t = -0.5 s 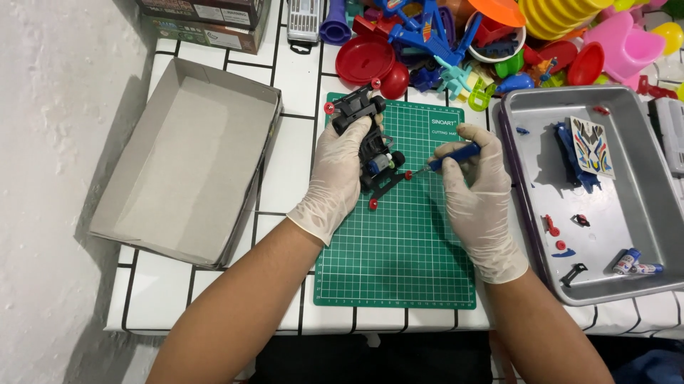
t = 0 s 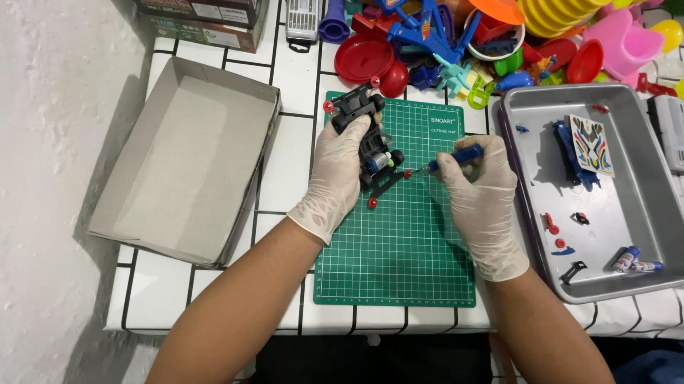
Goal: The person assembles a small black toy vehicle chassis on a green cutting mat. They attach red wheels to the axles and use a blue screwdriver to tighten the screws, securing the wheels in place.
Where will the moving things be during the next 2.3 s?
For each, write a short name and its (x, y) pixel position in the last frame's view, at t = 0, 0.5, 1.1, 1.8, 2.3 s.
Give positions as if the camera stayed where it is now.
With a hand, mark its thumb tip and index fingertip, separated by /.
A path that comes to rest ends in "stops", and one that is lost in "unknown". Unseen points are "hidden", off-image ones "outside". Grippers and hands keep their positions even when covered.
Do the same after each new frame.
black toy car chassis with red rollers: (366, 139) (367, 141) (379, 148) (392, 162) (405, 173)
blue screwdriver: (450, 159) (475, 151) (644, 184) hidden hidden
left hand: (372, 113)/(369, 109) (371, 113)/(368, 107) (380, 120)/(379, 107) (391, 139)/(393, 127) (401, 152)/(410, 138)
right hand: (444, 153)/(461, 145) (468, 142)/(506, 103) (631, 188)/(639, 183) (570, 190)/(594, 170) (578, 179)/(586, 172)

